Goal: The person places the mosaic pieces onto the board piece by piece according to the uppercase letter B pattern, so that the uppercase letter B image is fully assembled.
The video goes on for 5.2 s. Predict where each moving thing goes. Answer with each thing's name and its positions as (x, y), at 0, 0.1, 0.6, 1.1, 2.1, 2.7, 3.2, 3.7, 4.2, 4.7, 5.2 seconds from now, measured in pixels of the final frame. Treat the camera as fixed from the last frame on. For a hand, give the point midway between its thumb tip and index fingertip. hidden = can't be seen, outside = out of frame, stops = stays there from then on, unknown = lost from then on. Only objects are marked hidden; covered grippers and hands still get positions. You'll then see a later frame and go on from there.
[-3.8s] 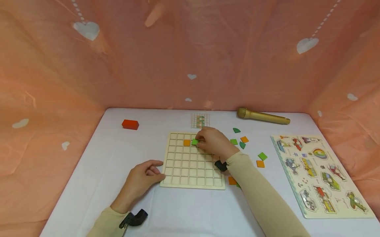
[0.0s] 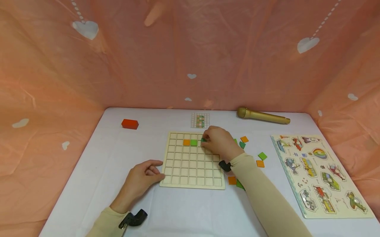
orange square tile: (260, 164) (260, 164) (260, 164) (260, 164) (260, 164) (260, 164) (260, 164) (260, 164) (249, 158) (213, 149) (201, 150)
right hand: (200, 143) (198, 143) (196, 144) (197, 144) (222, 145) (248, 147) (258, 157) (258, 164) (248, 158) (212, 149) (200, 151)

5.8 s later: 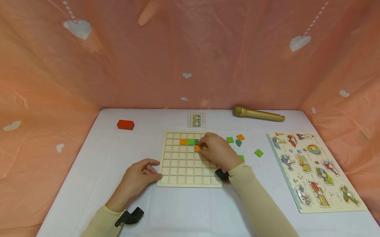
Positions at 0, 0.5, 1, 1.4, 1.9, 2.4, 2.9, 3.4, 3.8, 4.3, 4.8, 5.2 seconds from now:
dark green quarter-circle tile: (239, 143) (239, 143) (239, 143) (239, 143) (239, 143) (239, 143) (239, 143) (239, 143) (238, 141) (228, 141) (202, 150) (198, 154)
right hand: (196, 149) (196, 149) (196, 149) (209, 144) (234, 149) (245, 160) (244, 159) (240, 146) (232, 143) (222, 144) (197, 153) (193, 158)

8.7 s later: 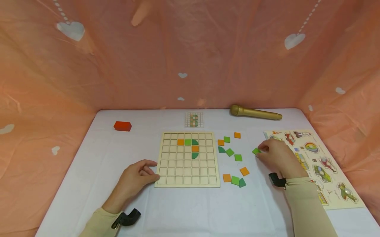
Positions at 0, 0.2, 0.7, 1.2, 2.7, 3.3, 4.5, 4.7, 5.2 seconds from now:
light green square tile: (256, 151) (256, 151) (256, 151) (240, 149) (188, 156) stops
right hand: (255, 152) (255, 153) (254, 153) (240, 150) (186, 157) (187, 157) (226, 153) (232, 156) (237, 157)

